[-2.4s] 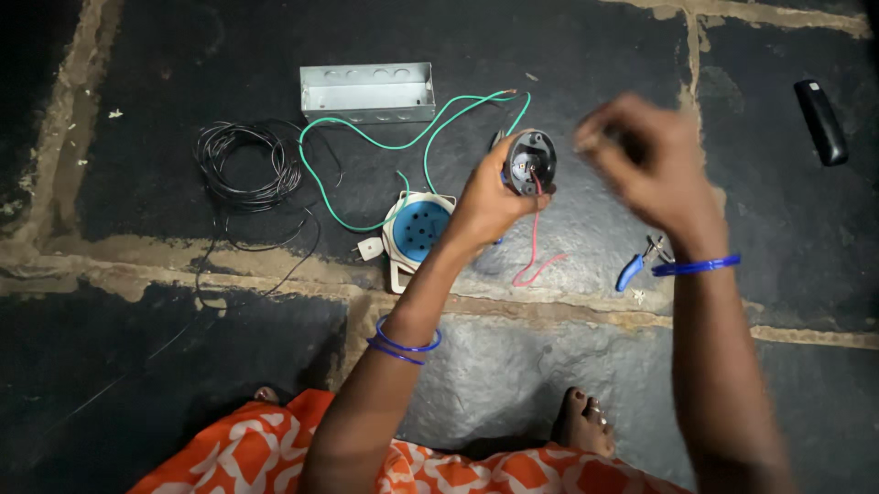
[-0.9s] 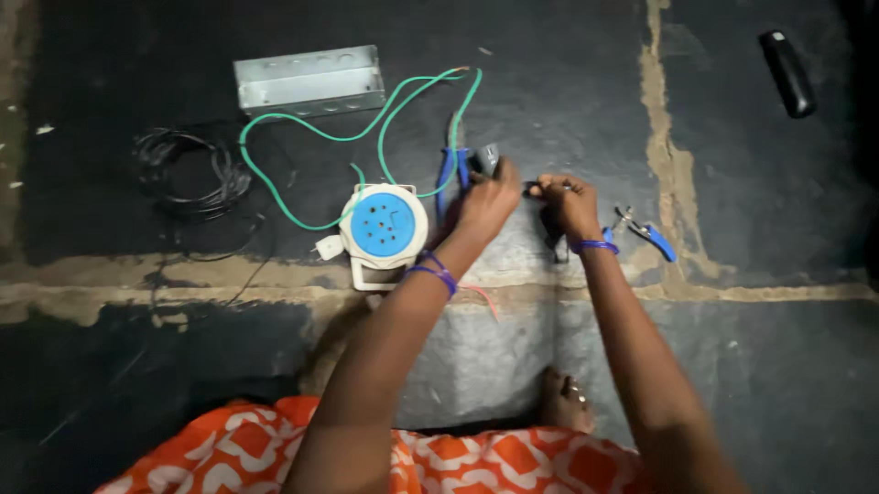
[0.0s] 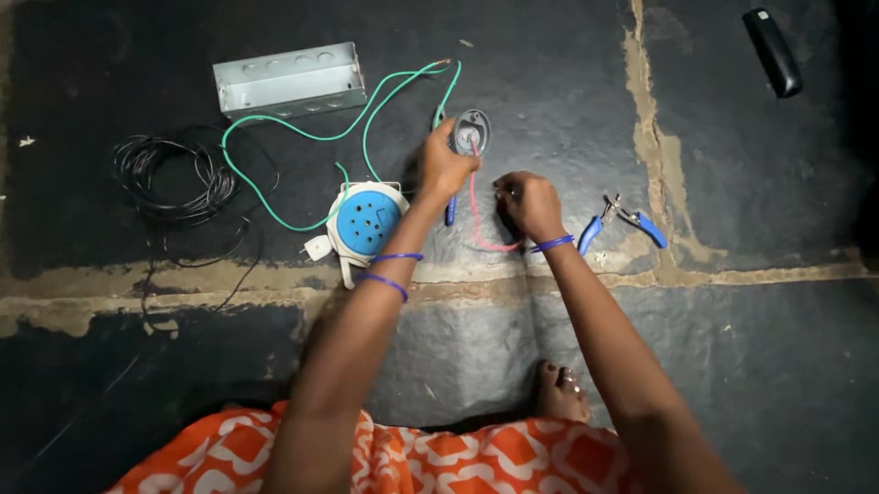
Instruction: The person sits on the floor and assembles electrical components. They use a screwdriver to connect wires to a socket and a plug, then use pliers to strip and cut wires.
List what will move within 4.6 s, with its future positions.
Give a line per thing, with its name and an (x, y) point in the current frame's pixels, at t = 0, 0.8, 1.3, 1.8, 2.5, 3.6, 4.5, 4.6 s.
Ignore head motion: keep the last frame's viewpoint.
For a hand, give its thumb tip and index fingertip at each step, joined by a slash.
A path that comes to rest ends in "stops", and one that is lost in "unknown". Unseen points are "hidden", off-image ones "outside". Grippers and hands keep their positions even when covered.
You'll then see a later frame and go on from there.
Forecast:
round grey bulb holder: (471, 134) (432, 152) (429, 146) (432, 142) (437, 144) stops
short red wire: (477, 233) (450, 245) (448, 238) (448, 237) (447, 242) (443, 241) (459, 239) (458, 241)
clear blue tester screwdriver: hidden (502, 143) (483, 141) hidden hidden hidden (482, 132) (505, 156)
left hand: (476, 160)/(464, 122) (448, 181)/(436, 143) (444, 170)/(421, 124) (447, 166)/(419, 118) (444, 172)/(425, 114) (446, 166)/(425, 113) (454, 173)/(433, 125) (455, 176)/(434, 129)
right hand: (503, 194)/(501, 186) (477, 138)/(482, 143) (449, 146)/(454, 138) (442, 147)/(439, 136) (449, 146)/(448, 138) (439, 140)/(450, 136) (460, 132)/(457, 123) (495, 107)/(481, 94)

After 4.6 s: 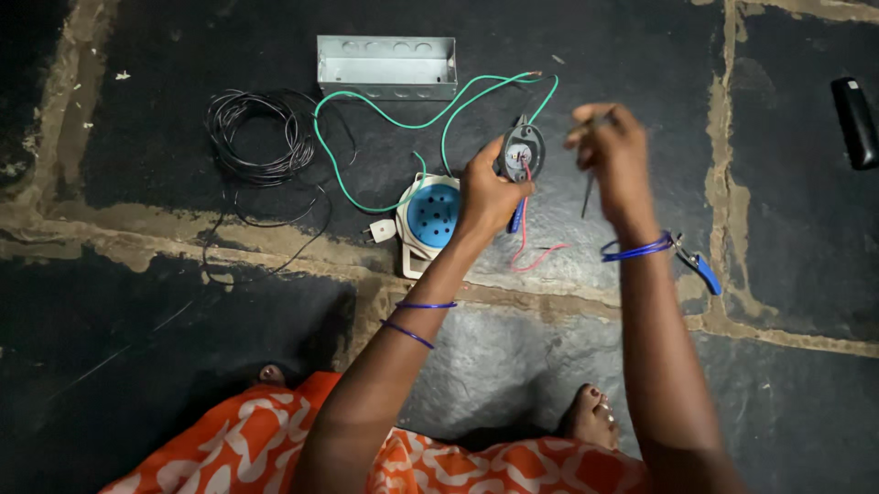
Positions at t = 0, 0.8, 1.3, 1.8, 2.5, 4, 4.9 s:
round grey bulb holder: (521, 154) (519, 153) (525, 154) (527, 152) (528, 154) (542, 181) (536, 175)
short red wire: (521, 251) (521, 251) (526, 252) (529, 253) (528, 253) (607, 264) (564, 262)
clear blue tester screwdriver: (591, 176) (591, 125) (590, 126) (588, 124) (582, 127) hidden hidden
left hand: (531, 186)/(520, 136) (531, 185)/(524, 146) (535, 187)/(528, 144) (539, 188)/(530, 141) (538, 188)/(530, 139) (549, 195)/(547, 175) (538, 188)/(537, 157)
right hand: (592, 126)/(580, 110) (598, 117)/(605, 96) (594, 117)/(600, 96) (583, 116)/(594, 98) (578, 123)/(577, 79) (566, 213)/(565, 205) (564, 171)/(572, 164)

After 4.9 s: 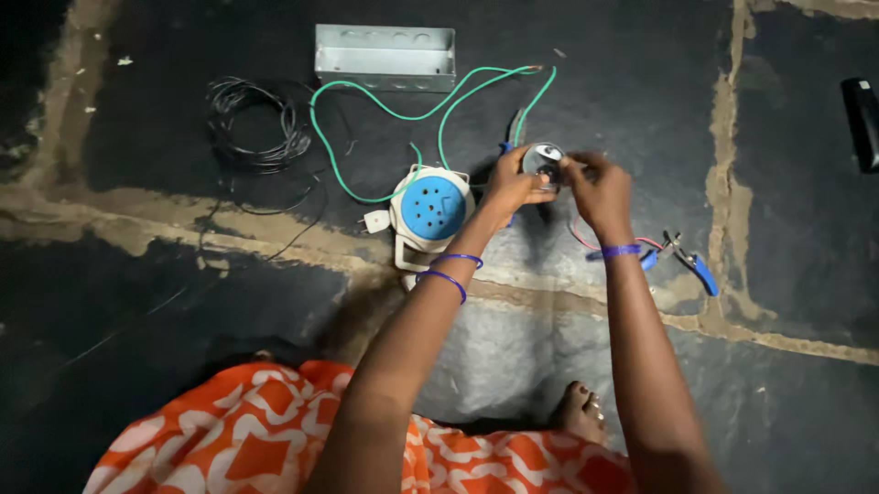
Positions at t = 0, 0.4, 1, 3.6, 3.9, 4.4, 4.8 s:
round grey bulb holder: (543, 166) (566, 154) hidden (546, 162) stops
clear blue tester screwdriver: hidden hidden hidden hidden hidden (503, 217) (491, 175)
small white switch module: (409, 283) (409, 283) (409, 283) (409, 283) (409, 283) (442, 185) (457, 150)
blue and white extension reel: (433, 207) (433, 207) (433, 207) (387, 145) (391, 159) stops
long green wire: (411, 119) (411, 119) (411, 119) (359, 114) (376, 102) (361, 100) (352, 103)
left hand: (544, 179)/(544, 149) (385, 107)/(370, 115) (340, 222)/(335, 213) (387, 49)/(377, 50) (435, 142)/(432, 142) (339, 111)/(347, 109) (174, 65)/(181, 65)
right hand: (570, 162)/(579, 155) (583, 159)/(589, 151) (510, 73)/(513, 60) (451, 160)/(463, 155) (420, 265)/(443, 243) (457, 177)/(456, 172) (487, 139)/(465, 120)

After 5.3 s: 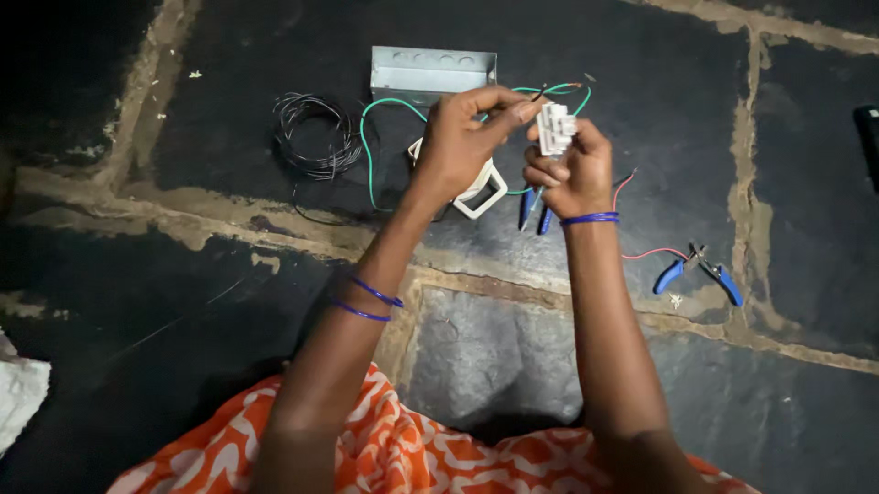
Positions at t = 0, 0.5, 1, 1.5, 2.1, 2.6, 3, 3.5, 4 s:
clear blue tester screwdriver: (540, 196) (557, 200) (580, 204) (569, 195) hidden hidden hidden hidden (590, 161)
small white switch module: (555, 129) (497, 226) (637, 115) (657, 129) (661, 140) (665, 137) (659, 138) (660, 139) (640, 134)
short black wire: (536, 96) (559, 78) hidden hidden (578, 163) (579, 163) (577, 163) (587, 149) hidden
left hand: (529, 107)/(534, 102) (544, 101)/(551, 81) (594, 133)/(595, 128) (642, 159)/(633, 163) (641, 151)/(600, 179) (640, 150)/(592, 184) (646, 156)/(600, 186) (652, 147)/(630, 146) (667, 195)/(650, 86)
right hand: (570, 121)/(543, 124) (509, 195)/(512, 199) (653, 99)/(616, 82) (665, 105)/(628, 104) (669, 117)/(620, 122) (680, 117)/(623, 121) (678, 117)/(636, 136) (690, 108)/(636, 115) (680, 111)/(658, 99)

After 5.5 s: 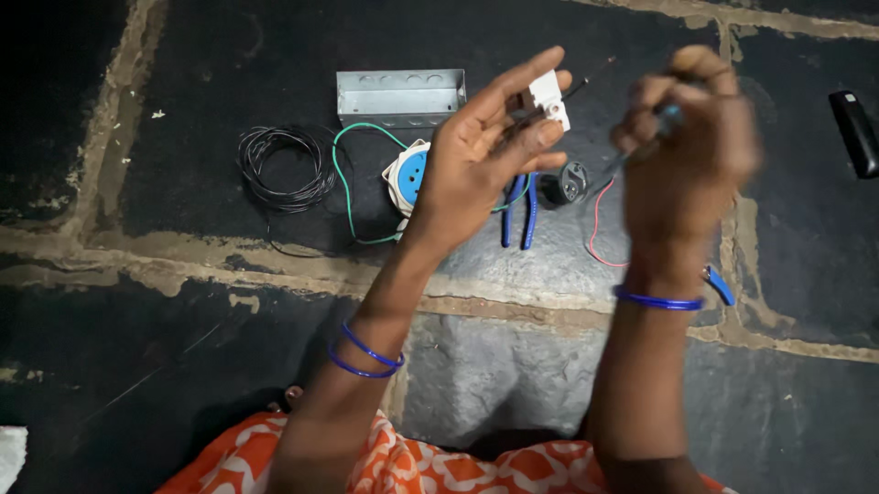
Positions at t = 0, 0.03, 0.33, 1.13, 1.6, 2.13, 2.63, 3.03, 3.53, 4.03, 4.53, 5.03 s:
clear blue tester screwdriver: (657, 126) (679, 114) (750, 99) (727, 136) (732, 136) (687, 162) (693, 159) (684, 147) (814, 77) (678, 125) (725, 133) (696, 143)
small white switch module: (548, 102) (547, 102) (546, 107) (555, 85) (556, 82) (541, 72) (544, 72) (532, 63) (555, 84) (571, 114) (597, 124) (586, 120)
short black wire: (581, 84) (580, 84) (580, 85) (600, 70) (600, 67) (587, 49) (591, 52) (580, 44) (599, 63) (603, 91) (645, 80) (620, 98)
left hand: (552, 130)/(551, 52) (548, 130)/(546, 52) (542, 126)/(543, 59) (563, 123)/(555, 47) (567, 118)/(555, 50) (560, 107)/(540, 42) (548, 105)/(546, 41) (542, 95)/(533, 31) (554, 117)/(552, 42) (554, 119)/(581, 59) (569, 132)/(587, 80) (594, 159)/(586, 70)
right hand: (686, 94)/(681, 65) (714, 94)/(702, 58) (807, 134)/(797, 87) (804, 165)/(807, 136) (783, 154)/(830, 126) (703, 180)/(818, 170) (712, 174)/(812, 165) (706, 166)/(793, 158) (765, 161)/(803, 130) (596, 105)/(607, 85) (679, 60)/(706, 72) (660, 72)/(682, 79)

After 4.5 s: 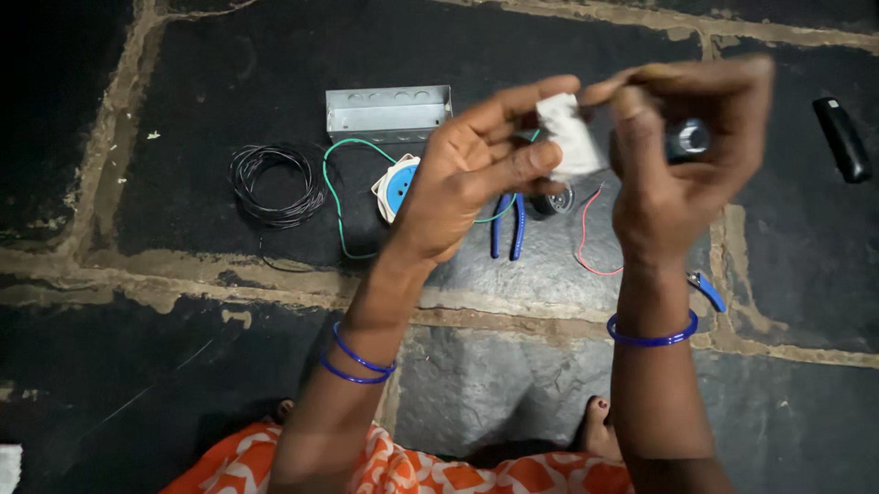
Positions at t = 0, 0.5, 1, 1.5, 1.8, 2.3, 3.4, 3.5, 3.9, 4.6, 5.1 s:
clear blue tester screwdriver: (684, 140) (659, 150) (644, 140) (603, 147) (705, 129) (664, 189) (675, 247) (674, 249) (671, 256) (667, 259) (667, 247)
small white switch module: (569, 136) (558, 132) (555, 121) (529, 123) (537, 127) (554, 139) (569, 177) (570, 179) (573, 176) (577, 173) (580, 170)
short black wire: (608, 93) (587, 111) (575, 93) (566, 95) (591, 105) (607, 110) (621, 162) (619, 165) (621, 164) (622, 162) (628, 163)
left hand: (542, 144)/(558, 95) (567, 169)/(555, 86) (559, 160)/(546, 85) (534, 149)/(527, 83) (523, 149)/(536, 89) (534, 168)/(551, 103) (523, 202)/(578, 143) (523, 204)/(577, 143) (527, 208)/(576, 146) (533, 204)/(582, 140) (556, 202)/(587, 135)
right hand: (637, 75)/(662, 84) (620, 86)/(642, 92) (588, 84)/(604, 56) (667, 38)/(661, 21) (633, 93)/(639, 94) (577, 144)/(597, 129) (583, 187)/(610, 172) (582, 193)/(610, 178) (589, 187)/(611, 172) (583, 183)/(610, 176) (594, 182)/(623, 175)

